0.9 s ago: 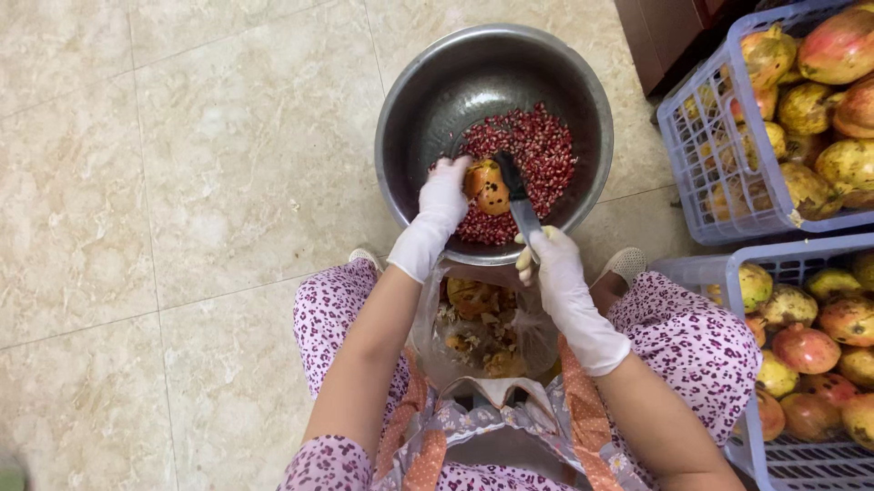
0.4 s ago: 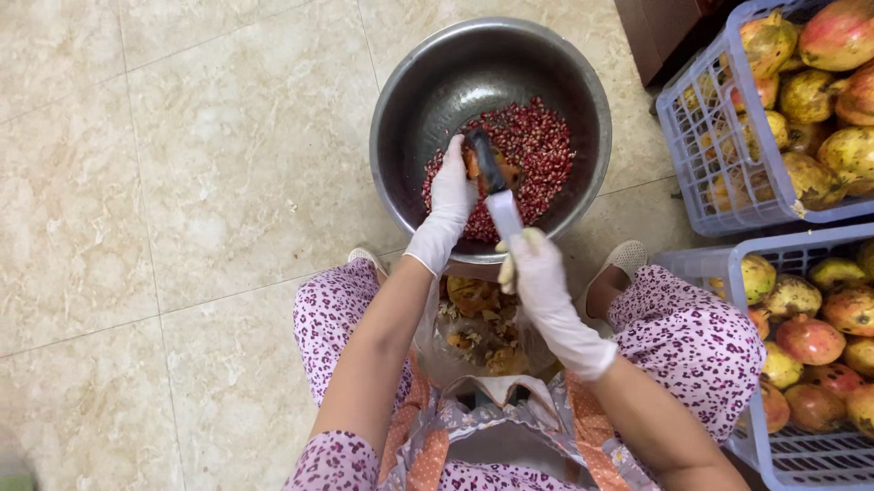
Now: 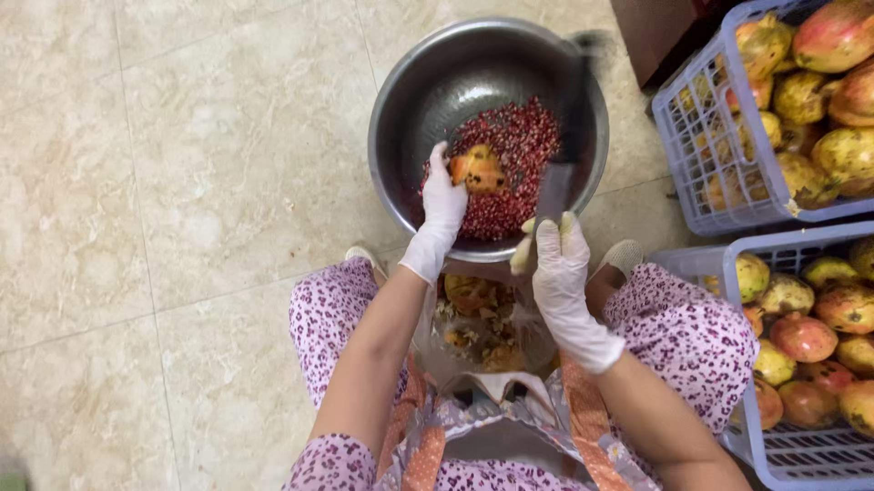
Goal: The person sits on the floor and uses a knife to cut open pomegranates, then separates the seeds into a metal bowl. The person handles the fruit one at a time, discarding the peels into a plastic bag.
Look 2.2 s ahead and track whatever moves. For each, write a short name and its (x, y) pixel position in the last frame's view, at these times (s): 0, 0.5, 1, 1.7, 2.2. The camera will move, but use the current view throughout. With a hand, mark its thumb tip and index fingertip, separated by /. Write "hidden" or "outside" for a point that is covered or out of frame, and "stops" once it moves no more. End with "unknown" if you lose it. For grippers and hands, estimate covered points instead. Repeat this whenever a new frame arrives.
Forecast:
black-handled knife: (563, 153) (636, 155) (604, 261) (536, 276) (546, 265)
yellow-orange pomegranate half: (478, 170) (479, 180) (471, 198) (462, 202) (466, 205)
left hand: (459, 183)/(444, 142) (469, 190)/(487, 192) (473, 195)/(473, 186) (465, 197)/(458, 190) (467, 199)/(461, 195)
right hand: (540, 223)/(525, 229) (567, 207)/(572, 201) (532, 213)/(537, 210) (496, 235)/(500, 223) (499, 229)/(503, 213)

